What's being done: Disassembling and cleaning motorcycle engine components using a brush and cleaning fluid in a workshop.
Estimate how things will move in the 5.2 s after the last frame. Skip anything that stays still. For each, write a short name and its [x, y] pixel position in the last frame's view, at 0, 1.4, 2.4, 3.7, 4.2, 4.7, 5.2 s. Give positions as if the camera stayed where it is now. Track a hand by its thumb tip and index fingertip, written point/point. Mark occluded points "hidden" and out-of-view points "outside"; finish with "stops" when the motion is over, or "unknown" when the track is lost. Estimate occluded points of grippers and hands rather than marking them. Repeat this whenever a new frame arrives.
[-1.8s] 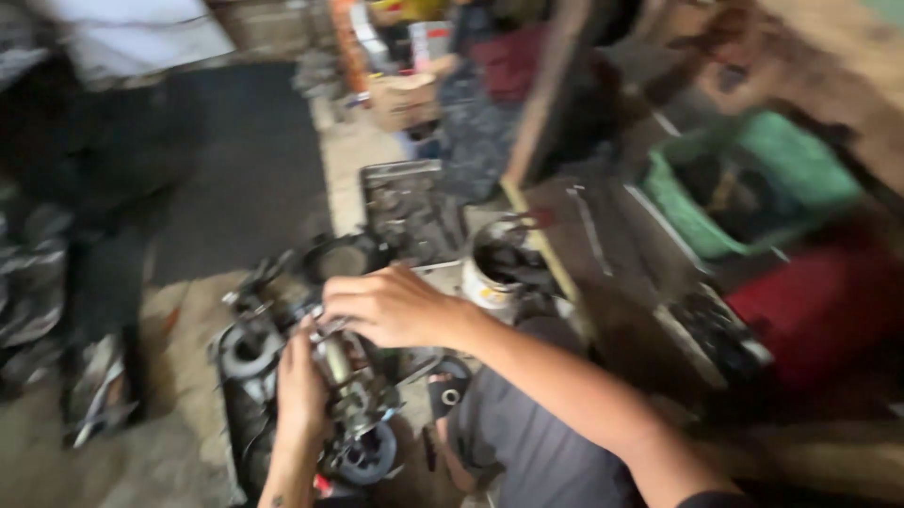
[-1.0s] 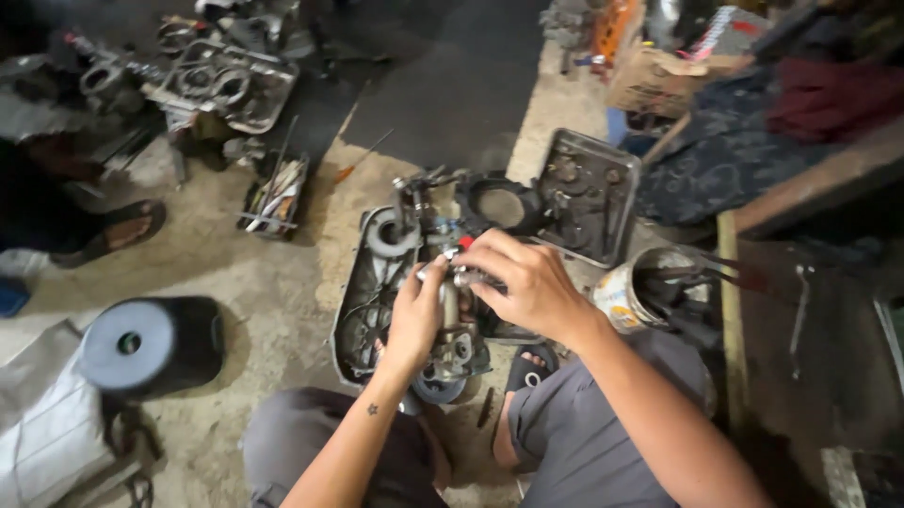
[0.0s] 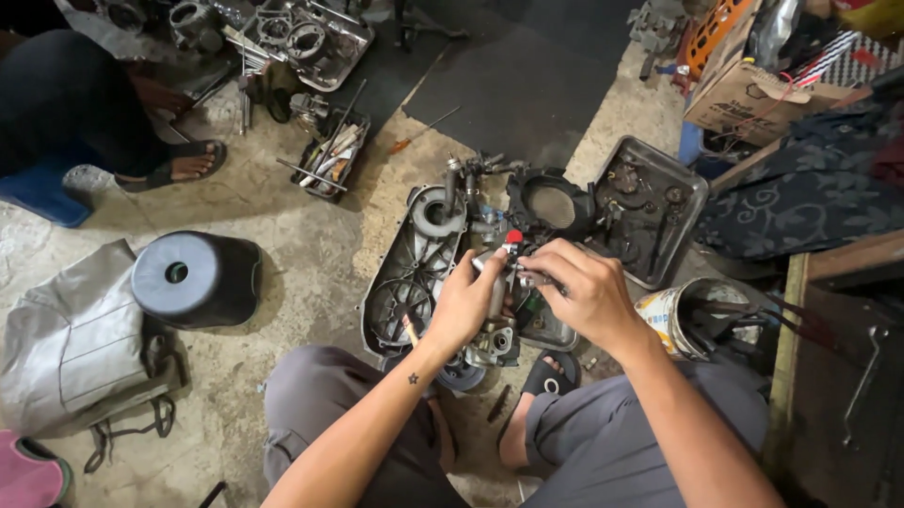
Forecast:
small metal ring wrench: [534, 277] [539, 273] hidden [569, 258] [571, 252] [582, 251] [577, 256]
left hand: [511, 253]/[506, 275] [505, 255]/[502, 277] [520, 270]/[513, 267] [513, 283]/[509, 276] stops
right hand: [527, 271]/[524, 266] [523, 278]/[520, 259] [539, 262]/[539, 246] [545, 268]/[543, 269] [543, 270]/[538, 258] [552, 266]/[547, 265] [546, 276]/[542, 268]

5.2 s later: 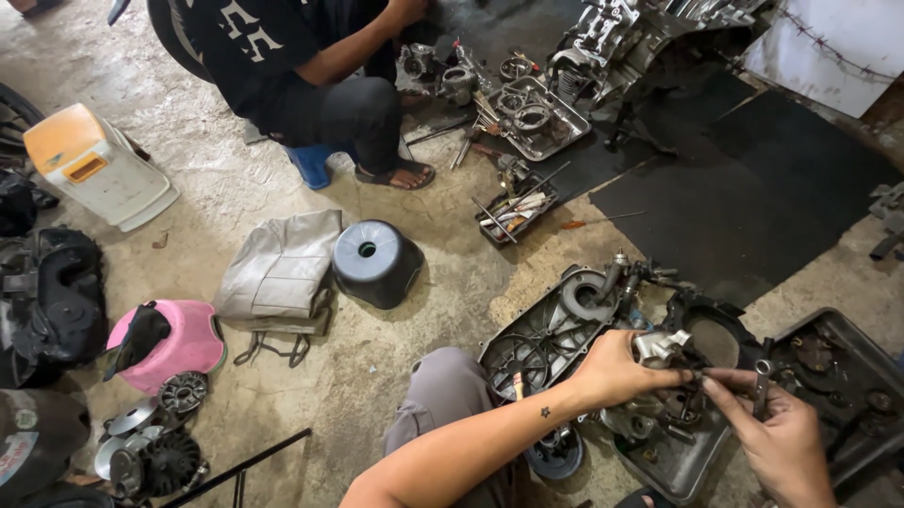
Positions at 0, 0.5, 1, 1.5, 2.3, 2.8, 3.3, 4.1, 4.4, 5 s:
silver metal throttle body with intake manifold: [657, 370] [659, 357] [665, 362] [663, 360] [661, 356] [656, 343] [647, 338] [599, 290] [611, 289] [614, 295]
small metal ring wrench: [761, 389] [761, 385] [773, 391] [770, 389] [772, 387] [753, 389] [749, 371] hidden hidden hidden
clear plastic bottle with red cap: [683, 352] [683, 352] [683, 352] [683, 352] [683, 352] [683, 352] [683, 352] [683, 352] [683, 352] [659, 354]
left hand: [681, 378]/[670, 368] [684, 375]/[671, 356] [701, 381]/[683, 363] [701, 378]/[683, 370] [698, 373]/[684, 367] [698, 361]/[686, 354] [679, 315]/[666, 324] [577, 247]/[610, 251] [600, 250]/[620, 233] [581, 244]/[625, 254]
right hand: [713, 393]/[710, 383] [712, 376]/[715, 364] [718, 388]/[724, 372] [723, 381]/[721, 375] [715, 373]/[717, 366] [689, 389]/[701, 366] [710, 381]/[721, 381] [666, 461]/[668, 465] [655, 459]/[659, 466] [646, 357]/[682, 345]

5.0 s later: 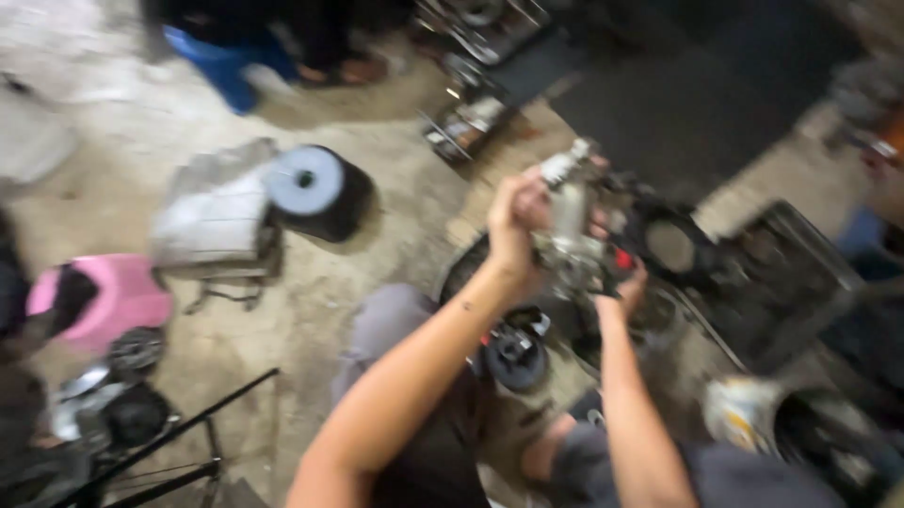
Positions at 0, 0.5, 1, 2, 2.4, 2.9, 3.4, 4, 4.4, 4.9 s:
silver metal throttle body with intake manifold: [569, 226] [549, 215] [547, 214] [587, 264] [595, 290] [606, 302] [609, 309] [578, 239] [555, 222] [558, 224]
clear plastic bottle with red cap: [616, 275] [585, 280] [650, 256] [792, 258] [862, 245] [822, 228] [789, 234] [652, 269] [610, 282] [612, 271]
left hand: [530, 170]/[579, 176] [507, 178]/[554, 186] [499, 172]/[573, 184] [563, 214]/[603, 238] [581, 234]/[616, 274] [597, 247]/[633, 286] [602, 254]/[634, 291] [553, 197]/[597, 219] [525, 179]/[570, 198] [531, 178]/[568, 205]
right hand: [601, 272]/[635, 257] [581, 274]/[612, 264] [670, 212]/[722, 214] [692, 271]/[723, 214] [684, 271]/[693, 226] [701, 269]/[699, 226] [695, 268]/[701, 224] [629, 268]/[664, 248] [597, 285]/[625, 272] [528, 300]/[570, 293]

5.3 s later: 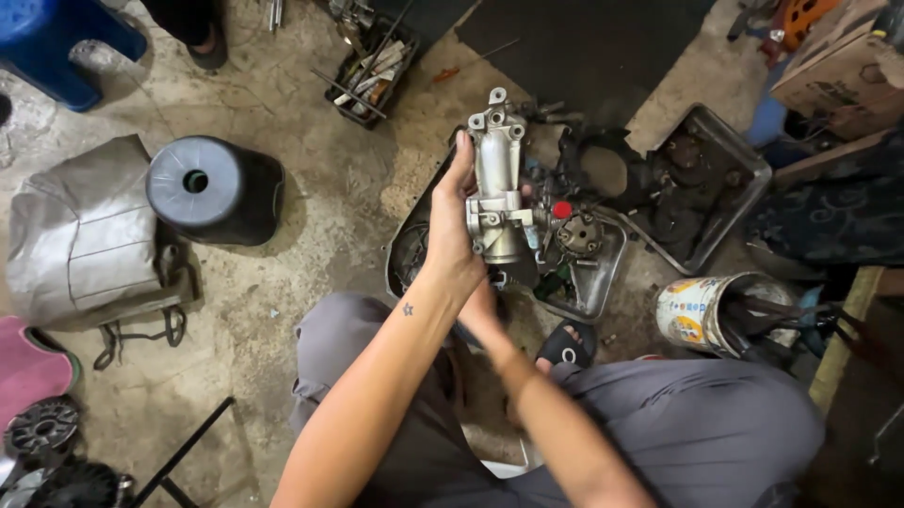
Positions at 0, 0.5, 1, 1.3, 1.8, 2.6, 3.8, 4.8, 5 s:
silver metal throttle body with intake manifold: [499, 183] [527, 210] [542, 251] [545, 253] [546, 255] [544, 244] [552, 259] [549, 251] [537, 237]
wooden paintbrush with red-tipped handle: hidden [677, 184] [736, 206] [754, 203] [758, 224] [755, 220] [727, 238] [743, 254] [678, 270]
left hand: [457, 125]/[503, 157] [507, 152]/[539, 193] [551, 195]/[558, 230] [559, 199]/[561, 238] [554, 199]/[556, 237] [544, 194]/[549, 223] [541, 185]/[556, 236] [530, 174]/[561, 224] [514, 161]/[550, 200]
right hand: [462, 264]/[485, 231] [684, 161]/[688, 159] [664, 206]/[693, 192] [665, 203]/[695, 190] [671, 211]/[706, 203] [690, 207]/[719, 200] [649, 225]/[679, 222] [645, 240]/[676, 239] [622, 253]/[649, 250]

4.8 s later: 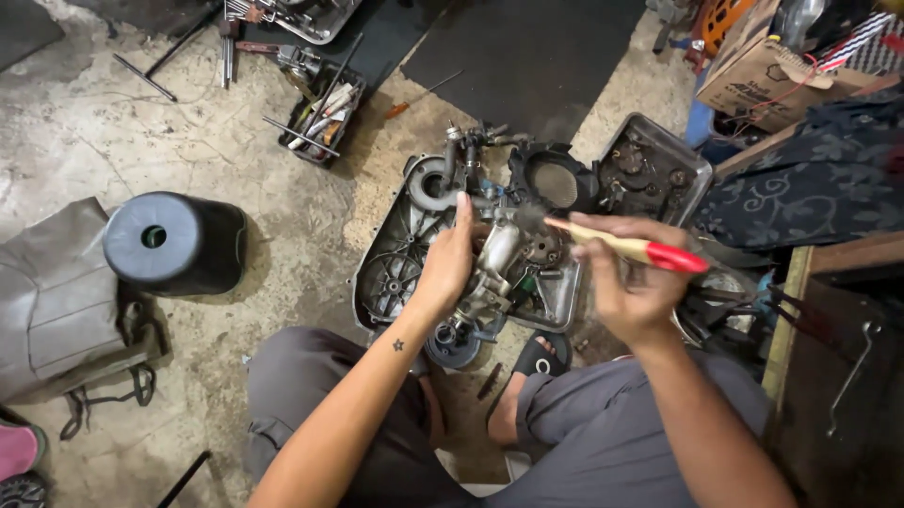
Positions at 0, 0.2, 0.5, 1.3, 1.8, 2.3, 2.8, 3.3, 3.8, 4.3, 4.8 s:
silver metal throttle body with intake manifold: [494, 264] [483, 253] [484, 248] [493, 253] [498, 261] [503, 266] [517, 239] [520, 247] [515, 242] [507, 252] [500, 260]
wooden paintbrush with red-tipped handle: [614, 241] [564, 262] [577, 251] [610, 246] [635, 245] [649, 246] [636, 256] [711, 220] [696, 237] [635, 261] [684, 246]
left hand: [465, 195]/[505, 238] [449, 185]/[493, 218] [468, 185]/[492, 215] [493, 196]/[507, 232] [500, 205]/[507, 241] [501, 215]/[509, 243] [519, 225]/[514, 210] [542, 262]/[527, 214] [530, 254]/[517, 206] [538, 249]/[516, 220] [500, 209]/[510, 253]
right hand: [569, 243]/[595, 238] [552, 257]/[574, 251] [562, 241]/[586, 232] [594, 231]/[625, 226] [597, 234]/[629, 233] [618, 230]/[648, 230] [621, 237]/[652, 239] [697, 207]/[729, 198] [666, 217]/[703, 213] [619, 246]/[655, 250] [643, 243]/[668, 239]

